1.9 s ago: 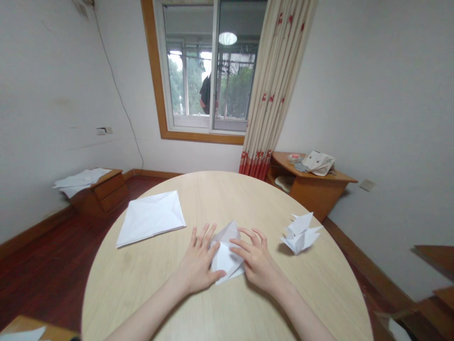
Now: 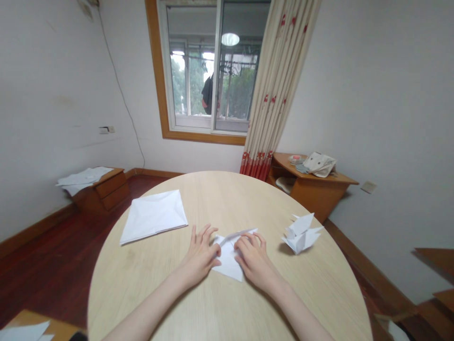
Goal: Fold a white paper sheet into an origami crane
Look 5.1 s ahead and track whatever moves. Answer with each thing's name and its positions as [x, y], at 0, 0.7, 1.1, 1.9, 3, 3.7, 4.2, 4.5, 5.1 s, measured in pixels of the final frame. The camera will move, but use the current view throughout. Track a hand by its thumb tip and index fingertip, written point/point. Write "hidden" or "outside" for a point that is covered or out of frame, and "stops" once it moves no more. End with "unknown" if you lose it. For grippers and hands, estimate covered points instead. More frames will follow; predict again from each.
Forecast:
left hand: [216, 259]/[218, 255] [208, 249]/[214, 251] [215, 264]/[227, 264] [216, 275]/[228, 260] [214, 257]/[223, 242] [221, 260]/[226, 249] [219, 262]/[227, 248] [219, 262]/[224, 247] [219, 263]/[214, 245]
right hand: [241, 254]/[234, 252] [235, 256]/[230, 257] [242, 264]/[227, 260] [259, 274]/[232, 258] [242, 259]/[229, 249] [243, 270]/[226, 247] [241, 268]/[228, 246] [234, 261]/[233, 245] [232, 261]/[240, 245]

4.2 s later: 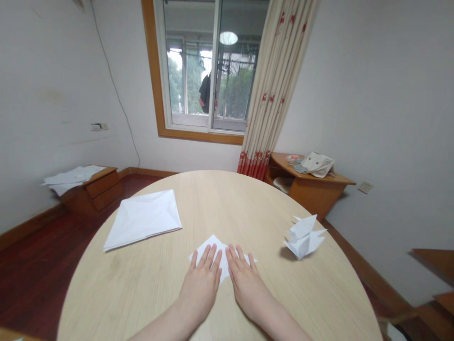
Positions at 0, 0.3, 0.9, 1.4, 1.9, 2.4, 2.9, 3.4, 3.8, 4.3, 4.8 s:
left hand: [216, 269]/[224, 253] [215, 270]/[220, 252] [215, 270]/[210, 250] [211, 262]/[218, 250] [213, 262]/[222, 263] [214, 274]/[219, 269] stops
right hand: [240, 276]/[225, 251] [231, 268]/[231, 249] [230, 268]/[238, 250] [237, 269]/[225, 252] [243, 278]/[223, 255] [234, 268]/[228, 268] [234, 262]/[228, 264] [233, 262]/[229, 259] [233, 261]/[229, 259] [233, 262]/[236, 259] [241, 263]/[238, 257]

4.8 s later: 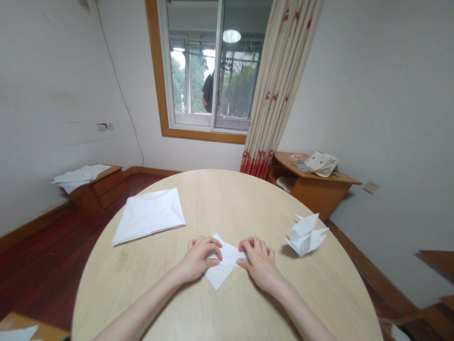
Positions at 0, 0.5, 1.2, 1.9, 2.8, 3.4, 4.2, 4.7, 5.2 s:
partly folded white origami paper: [224, 260] [226, 259] [226, 259] [224, 254] [222, 257] [226, 250] [227, 259] stops
left hand: [217, 260]/[221, 262] [219, 257]/[225, 255] [223, 264]/[231, 258] [225, 264]/[228, 260] [224, 264]/[221, 252] [214, 255]/[222, 252] [218, 262]/[227, 262] [220, 270]/[224, 265] [222, 266]/[224, 267]
right hand: [243, 260]/[240, 253] [244, 259]/[236, 249] [238, 260]/[226, 245] [236, 263]/[226, 255] [233, 265]/[227, 272] [233, 273]/[228, 286] [233, 271]/[231, 273] [233, 268]/[231, 272] [233, 262]/[229, 269]

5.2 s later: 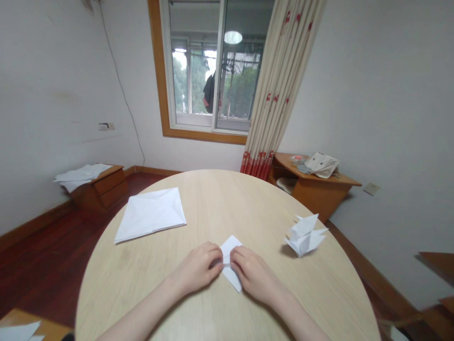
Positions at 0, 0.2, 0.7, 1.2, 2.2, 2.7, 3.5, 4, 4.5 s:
partly folded white origami paper: [228, 260] [227, 260] [227, 261] [228, 262] [230, 262] [228, 261] [224, 255] [225, 256] [227, 246]
left hand: [222, 264]/[224, 265] [221, 260]/[224, 265] [220, 258]/[222, 261] [220, 259]/[222, 256] [217, 262]/[222, 258] [211, 266]/[221, 259] [206, 261]/[218, 260] [211, 253]/[217, 254] [200, 247]/[209, 226]
right hand: [234, 261]/[230, 268] [232, 260]/[229, 264] [231, 258]/[230, 258] [231, 260]/[233, 260] [242, 262]/[240, 258] [236, 263]/[220, 258] [225, 271]/[218, 254] [220, 275]/[219, 254] [233, 256]/[223, 251]

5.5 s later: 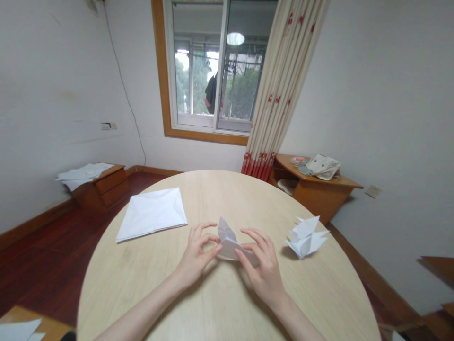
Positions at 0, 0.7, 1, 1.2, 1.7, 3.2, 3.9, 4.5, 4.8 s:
partly folded white origami paper: [231, 244] [227, 268] [225, 271] stops
left hand: [219, 244]/[221, 246] [215, 248]/[217, 252] [214, 257]/[216, 257] [211, 260]/[215, 258] [210, 259]/[219, 258] [220, 307]/[222, 262] [221, 290]/[222, 265] [213, 267]/[219, 267] [213, 258]/[218, 262]
right hand: [241, 249]/[239, 251] [233, 253]/[235, 263] [231, 256]/[233, 264] [232, 257]/[232, 261] [234, 260]/[228, 259] [229, 304]/[224, 265] [229, 298]/[227, 268] [230, 272]/[234, 268] [237, 263]/[235, 266]

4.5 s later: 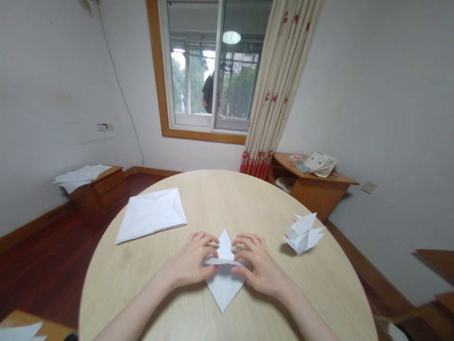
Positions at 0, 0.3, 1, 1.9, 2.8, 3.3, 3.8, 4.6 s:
partly folded white origami paper: [224, 271] [224, 271] [224, 269] [227, 268] [226, 264] [225, 264] [225, 264] [225, 254]
left hand: [213, 266]/[219, 265] [213, 256]/[218, 260] [215, 249]/[216, 252] [221, 272]/[219, 262] [221, 270]/[225, 261] [223, 272]/[220, 261] [222, 268]/[218, 258] [226, 269]/[216, 253]
right hand: [230, 270]/[233, 266] [236, 261]/[234, 263] [237, 250]/[236, 254] [238, 247]/[236, 237] [239, 264]/[225, 262] [235, 269]/[228, 264] [233, 271]/[233, 267] [239, 252]/[234, 255]

